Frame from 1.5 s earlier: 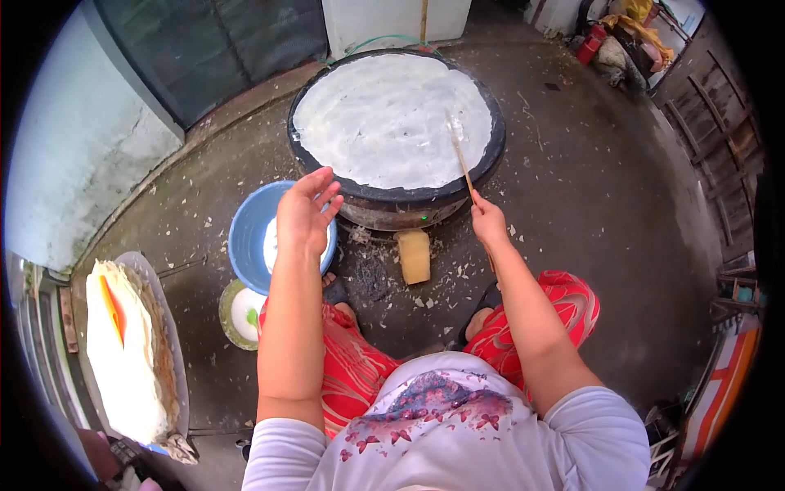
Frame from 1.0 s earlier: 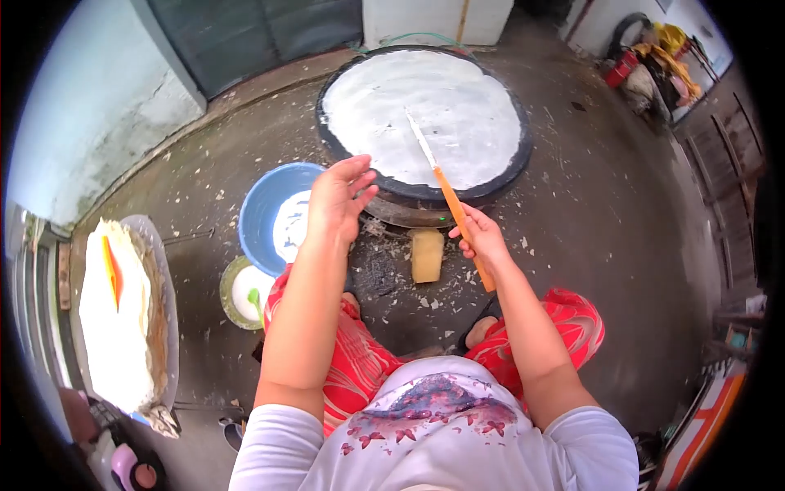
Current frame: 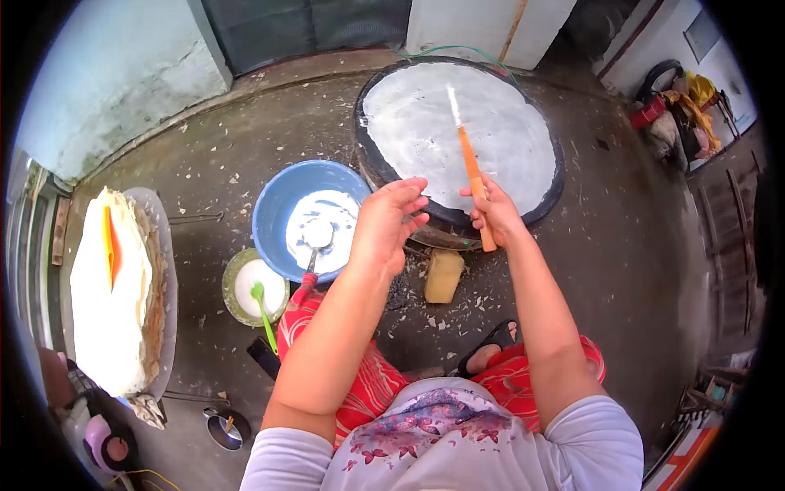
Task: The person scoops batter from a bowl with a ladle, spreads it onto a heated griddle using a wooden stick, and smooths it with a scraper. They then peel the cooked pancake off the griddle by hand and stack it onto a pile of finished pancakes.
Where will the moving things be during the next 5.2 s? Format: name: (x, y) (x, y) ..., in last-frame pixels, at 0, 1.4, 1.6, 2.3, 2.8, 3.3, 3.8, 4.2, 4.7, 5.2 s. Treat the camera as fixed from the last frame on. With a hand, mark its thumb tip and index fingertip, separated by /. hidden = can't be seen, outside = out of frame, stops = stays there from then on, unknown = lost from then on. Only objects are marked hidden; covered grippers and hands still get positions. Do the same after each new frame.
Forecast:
long wooden spreading stick: (471, 166) (489, 190) (524, 186) (529, 188) (527, 159) (508, 175) (536, 212) (526, 227) (542, 243) (526, 227)
left hand: (413, 187)/(420, 182) (420, 187)/(426, 183) (417, 186)/(425, 182) (420, 186)/(428, 184) (416, 182)/(424, 180) (419, 188)/(427, 185) (419, 192)/(427, 187) (422, 195)/(430, 190) stops
right hand: (480, 193)/(475, 172) (497, 209)/(490, 197) (531, 206)/(528, 193) (535, 210)/(530, 198) (530, 178)/(532, 180) (523, 200)/(515, 192) (542, 244)/(536, 232) (517, 257)/(525, 239) (541, 271)/(540, 257) (523, 258)/(528, 239)

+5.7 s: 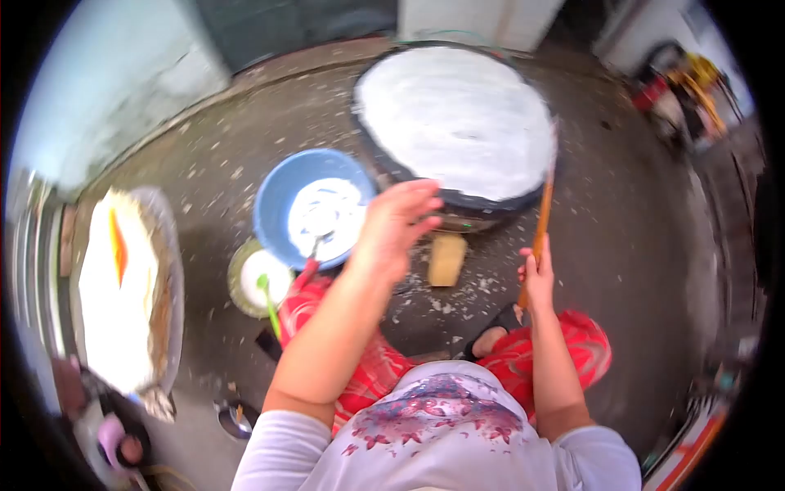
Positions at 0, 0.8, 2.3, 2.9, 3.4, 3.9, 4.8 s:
long wooden spreading stick: (543, 218) (291, 259) (347, 198) (341, 212) stops
orange scraper with metal blade: (118, 245) (118, 245) (118, 245) (112, 238) (101, 209) (319, 275) (438, 261)
green plastic brush: (272, 292) (266, 294) (251, 284) (267, 306) stops
left hand: (426, 191)/(433, 184) (282, 320)/(264, 308) (254, 302)/(239, 289) (119, 258)/(123, 260) (105, 264)/(100, 267) (320, 320)/(315, 298) (417, 301)/(418, 263)
right hand: (533, 256)/(546, 234) (334, 252)/(320, 240) (366, 232)/(365, 213) (412, 264)/(407, 254) (370, 246)/(367, 229) (371, 293)/(363, 264) (474, 262)/(478, 257)

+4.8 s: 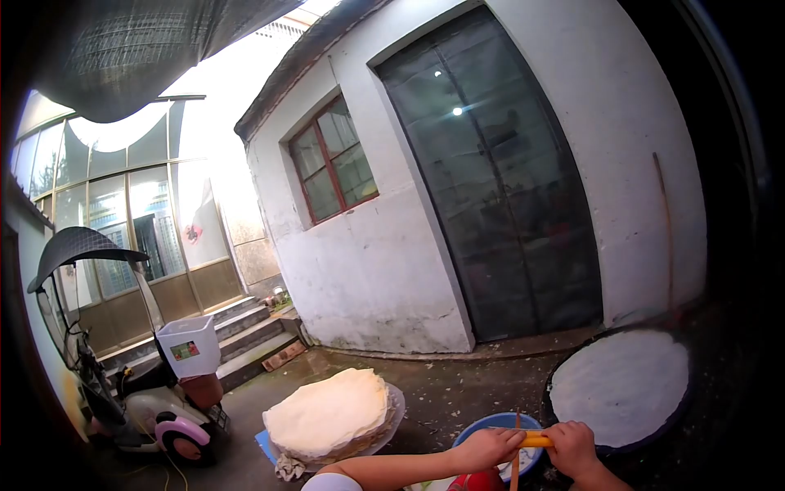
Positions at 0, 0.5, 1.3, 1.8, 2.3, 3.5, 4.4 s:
orange scraper with metal blade: (531, 439) (574, 416) (698, 376) (691, 334) (657, 316) (627, 371) (562, 453)
left hand: (514, 452)/(521, 435) (510, 446)/(519, 410) (494, 457)/(490, 446) (522, 430)/(519, 423) (527, 417)/(521, 415) (485, 450)/(483, 445) (464, 462)/(471, 455)
right hand: (546, 443)/(547, 438) (585, 422)/(597, 407) (701, 371)/(715, 355) (695, 328)/(702, 313) (664, 311)/(663, 298) (635, 372)/(641, 364) (571, 469)/(574, 455)

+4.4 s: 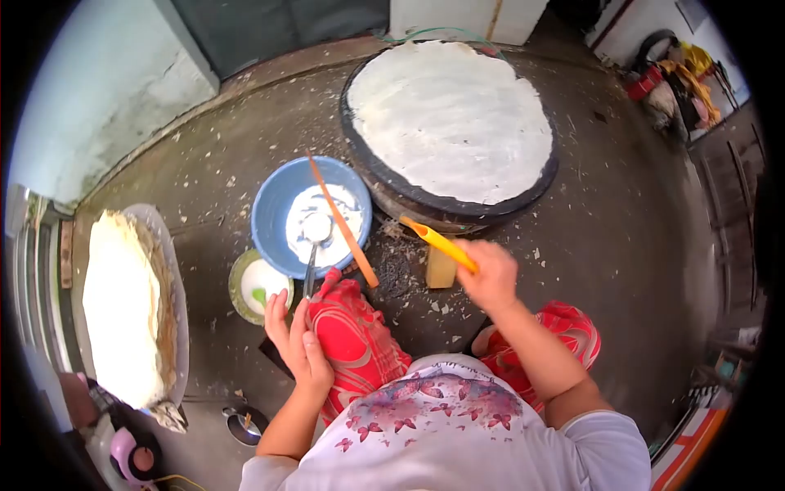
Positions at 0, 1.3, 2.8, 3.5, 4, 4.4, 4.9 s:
orange scraper with metal blade: (439, 243) (355, 168) (460, 175) (438, 141) (528, 183) (534, 192) (500, 126)
large thin white pancake: (449, 122) (449, 122) (457, 109) (464, 98) (466, 103) (466, 111) (496, 76)
left hand: (309, 333)/(305, 305) (303, 331)/(297, 301) (445, 141)/(444, 137) (464, 100)/(463, 96) (441, 167)/(452, 150) (483, 179)/(487, 169) (502, 47)/(500, 45)
right hand: (464, 266)/(461, 246) (379, 185)/(377, 180) (480, 195)/(477, 189) (450, 151)/(448, 148) (545, 204)/(543, 187) (556, 207)/(553, 197) (524, 129)/(520, 128)

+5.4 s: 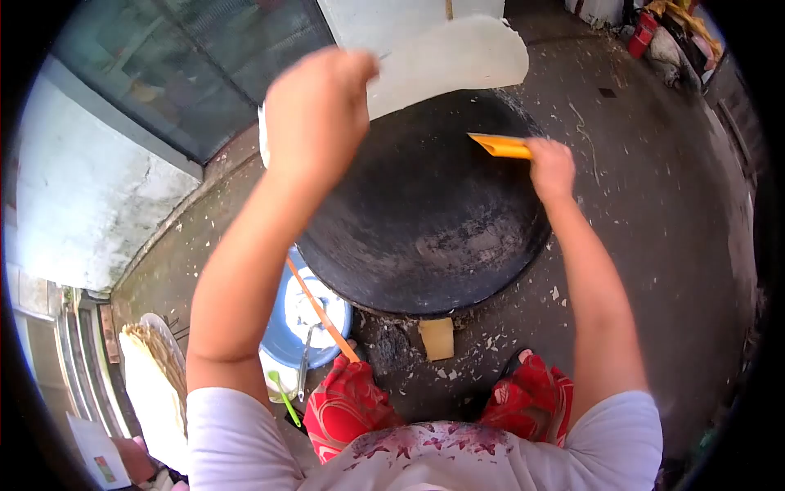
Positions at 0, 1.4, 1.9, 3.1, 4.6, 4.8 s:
long wooden spreading stick: (319, 309) (319, 309) (319, 309) (319, 309) (253, 383) (264, 387)
orange scraper with metal blade: (505, 146) (274, 211) (53, 362) (160, 387) stops
large thin white pancake: (411, 71) (165, 288) (86, 315) (158, 405) stops
left hand: (360, 82)/(368, 69) (81, 342)/(77, 333) (52, 363)/(50, 354) (183, 479)/(168, 469) (277, 401)/(286, 403) (275, 408)/(283, 409)
right hand: (536, 152)/(528, 144) (231, 135)/(234, 48) unknown

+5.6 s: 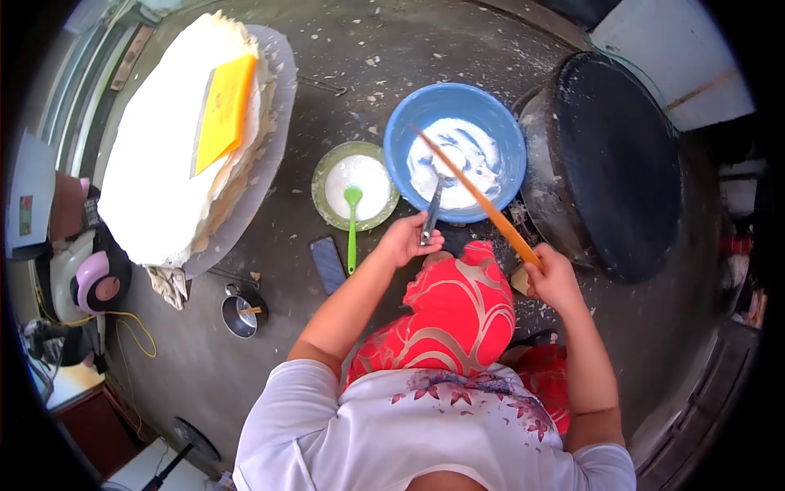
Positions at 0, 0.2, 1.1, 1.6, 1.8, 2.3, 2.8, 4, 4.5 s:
long wooden spreading stick: (485, 204) (537, 236) (591, 251) (598, 257) (599, 256) (603, 259) (598, 260) (731, 257) (745, 225)
metal ladle: (437, 198) (436, 185) (448, 186) (439, 194) (452, 179) (457, 173) (456, 200) (595, 97) (579, 113)
left hand: (421, 210)/(432, 223) (427, 185)/(443, 196) (428, 209)/(421, 209) (420, 210)/(413, 210) (439, 206)/(432, 205) (444, 201)/(439, 199) (444, 216)/(437, 223) (603, 132)/(604, 136) (589, 158)/(590, 148)
right hand: (527, 263)/(530, 259) (550, 305)/(551, 305) (560, 319)/(562, 317) (560, 321)/(562, 319) (559, 319)/(561, 317) (559, 318)/(561, 317) (560, 322)/(561, 320) (633, 292)/(646, 267) (631, 232)/(638, 209)

